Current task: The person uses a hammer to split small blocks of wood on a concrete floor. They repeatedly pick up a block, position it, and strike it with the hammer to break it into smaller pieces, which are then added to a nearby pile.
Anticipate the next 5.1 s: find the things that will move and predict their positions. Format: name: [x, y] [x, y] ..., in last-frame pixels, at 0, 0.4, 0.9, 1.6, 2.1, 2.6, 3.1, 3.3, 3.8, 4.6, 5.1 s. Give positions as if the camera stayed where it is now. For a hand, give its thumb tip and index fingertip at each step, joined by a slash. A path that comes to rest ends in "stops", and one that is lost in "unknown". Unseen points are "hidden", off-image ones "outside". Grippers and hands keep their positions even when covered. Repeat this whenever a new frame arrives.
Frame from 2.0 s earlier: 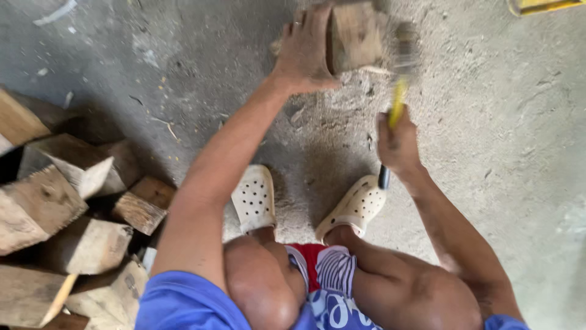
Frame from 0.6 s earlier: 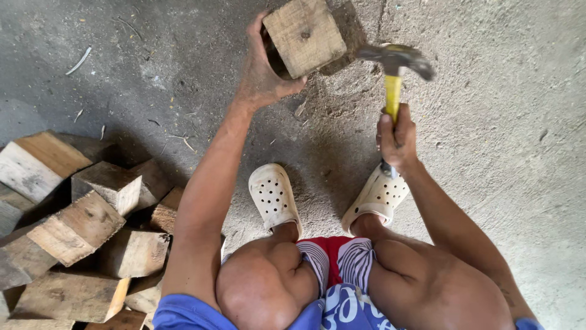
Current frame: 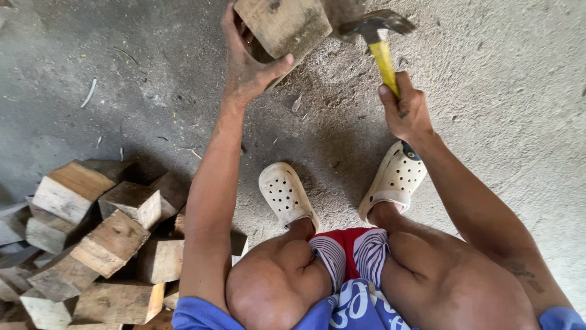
yellow-handled claw hammer: [385, 64] [422, 25] [396, 44] [445, 24] outside [375, 38] [399, 64] [395, 63] [384, 68] [417, 48] [389, 33]
large tan wood block: [282, 27] [291, 24] [288, 28] [296, 24] [309, 19] [306, 11] [281, 10] [283, 29] [290, 33] [309, 22] [312, 23]
left hand: [294, 65]/[234, 1] [310, 66]/[246, 12] [306, 68]/[247, 14] [316, 69]/[253, 11] [319, 70]/[267, 7] [317, 67]/[265, 7] [218, 17]/[295, 21] [227, 44]/[300, 48] [281, 86]/[204, 10] [323, 68]/[268, 9] [326, 68]/[271, 11]
right hand: [387, 85]/[388, 92] [412, 46]/[410, 53] [390, 67]/[395, 73] [427, 60]/[415, 55] [424, 73]/[423, 73] [371, 86]/[373, 91] [388, 98]/[389, 103] [384, 96]/[386, 99] [380, 101]/[381, 102] [408, 81]/[400, 78] [392, 74]/[394, 72]

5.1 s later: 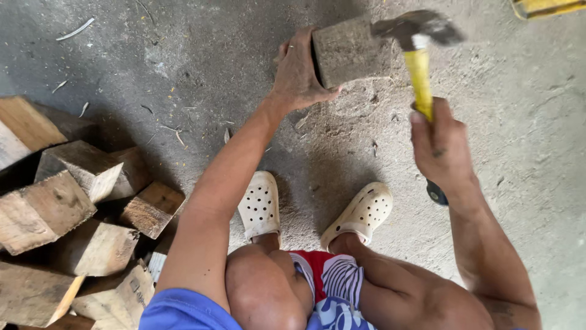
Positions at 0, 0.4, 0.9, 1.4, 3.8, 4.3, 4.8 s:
yellow-handled claw hammer: [419, 81] [447, 91] [523, 152] [483, 166] [545, 113] [391, 92] [395, 93]
large tan wood block: [346, 51] [348, 49] [350, 50] [348, 54] [353, 51] [358, 41] [355, 43]
right hand: [412, 112]/[411, 111] [408, 114]/[414, 120] [426, 130]/[425, 134] [516, 134]/[509, 131] [521, 127]/[486, 114] [384, 121]/[382, 128] [379, 118]/[380, 125]

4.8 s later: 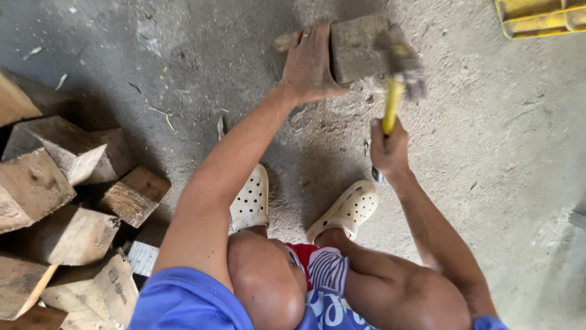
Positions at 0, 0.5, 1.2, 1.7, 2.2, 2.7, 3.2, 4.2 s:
yellow-handled claw hammer: [393, 103] [536, 230] [433, 141] [357, 156] [362, 156] [355, 152] [386, 133] [368, 152]
large tan wood block: [359, 50] [360, 57] [337, 37] [238, 24] [223, 29] [276, 148] outside outside
small brown wood block: [282, 46] [282, 46] [282, 46] [282, 46] [282, 46] [282, 46] [339, 79] [378, 79]
left hand: [344, 95]/[334, 32] [343, 101]/[331, 38] [327, 61]/[295, 19] [249, 56]/[195, 17] [238, 79]/[173, 35] [260, 165]/[269, 114] [322, 111]/[309, 54] [345, 90]/[320, 51]
right hand: [376, 124]/[376, 132] [391, 133]/[393, 139] [403, 154]/[401, 160] [352, 176]/[357, 175] [354, 175]/[360, 174] [358, 167]/[359, 167] [376, 148]/[373, 157] [364, 170]/[361, 175]

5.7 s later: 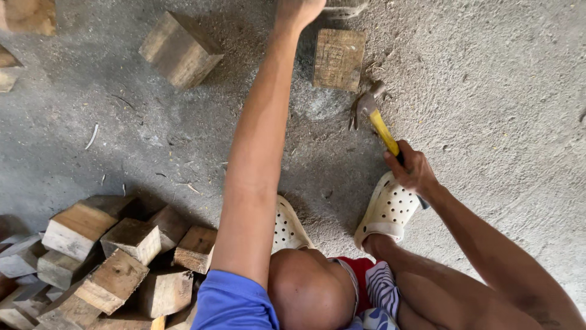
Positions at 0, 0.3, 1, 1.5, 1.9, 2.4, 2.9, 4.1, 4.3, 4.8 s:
yellow-handled claw hammer: [384, 133] [381, 141] [377, 134] [456, 112] [365, 113] [378, 95] [411, 93] [429, 146] [379, 110] [400, 100]
small brown wood block: [339, 60] [339, 60] [339, 60] [333, 61] [321, 69] [325, 70] [331, 73] [332, 65] [332, 73] [322, 69]
weathered gray wood block: hidden hidden [358, 21] [328, 34] stops
right hand: [388, 156]/[391, 158] [390, 159]/[393, 160] [384, 154]/[389, 155] [426, 152]/[429, 135] [371, 135]/[377, 139] [377, 120]/[382, 123] [394, 118]/[397, 118] [393, 144]/[389, 148] [390, 141]/[388, 148] [402, 131]/[398, 142]

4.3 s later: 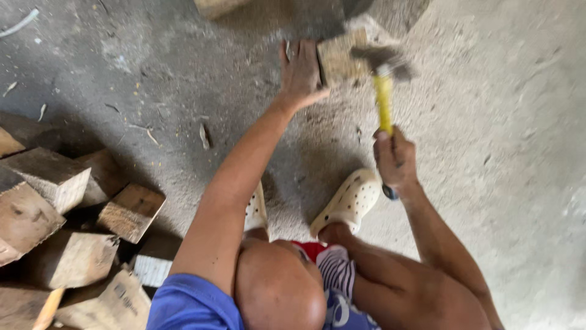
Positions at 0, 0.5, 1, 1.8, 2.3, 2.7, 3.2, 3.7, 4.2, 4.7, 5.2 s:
yellow-handled claw hammer: [384, 103] [398, 101] [485, 119] [379, 100] [392, 95] [383, 79] [375, 95] [392, 78] [416, 87] [548, 174] [405, 96]
small brown wood block: [342, 59] [340, 50] [322, 57] [323, 58] [318, 47] [327, 56] [332, 68] [335, 64] [332, 69] [331, 61] [335, 50]
left hand: [330, 88]/[317, 34] [327, 86]/[321, 26] [317, 89]/[304, 28] [318, 82]/[299, 27] [322, 75]/[289, 35] [329, 102]/[298, 61] [333, 98]/[314, 45] [332, 102]/[310, 49] [331, 99]/[309, 47] [331, 89]/[308, 40] [333, 91]/[311, 35]
right hand: [386, 133]/[380, 139] [393, 127]/[384, 138] [440, 141]/[423, 138] [383, 121]/[376, 133] [386, 116]/[380, 118] [389, 111]/[379, 121] [387, 115]/[376, 126] [393, 110]/[382, 120] [393, 109]/[381, 119] [478, 157]/[452, 134] [394, 117]/[386, 120]

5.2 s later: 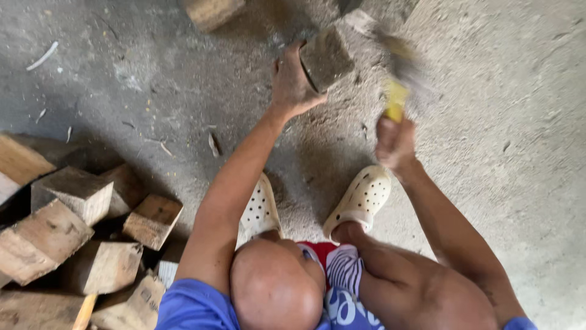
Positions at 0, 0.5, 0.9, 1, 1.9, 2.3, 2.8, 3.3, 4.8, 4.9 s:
yellow-handled claw hammer: [396, 99] [367, 98] [363, 101] [367, 97] [403, 96] [393, 111] [393, 119] [362, 135] [381, 135] [380, 138]
large tan wood block: [214, 13] [214, 13] [214, 13] [214, 13] [214, 13] [214, 13] [214, 13] [214, 13] hidden outside
small brown wood block: [326, 60] [322, 62] [323, 63] [323, 65] [325, 60] [328, 62] [282, 82] [227, 103] outside outside
left hand: [328, 99]/[302, 47] [328, 94]/[301, 43] [329, 97]/[303, 45] [329, 98]/[303, 45] [331, 97]/[301, 48] [334, 98]/[306, 48] [290, 90]/[248, 63] [258, 117]/[215, 75] unknown
right hand: [386, 121]/[380, 124] [378, 115]/[371, 123] [373, 122]/[368, 130] [374, 122]/[370, 135] [398, 129]/[383, 138] [388, 136]/[377, 146] [385, 141]/[382, 152] [356, 156]/[361, 160] [374, 154]/[381, 160] [376, 156]/[381, 161]

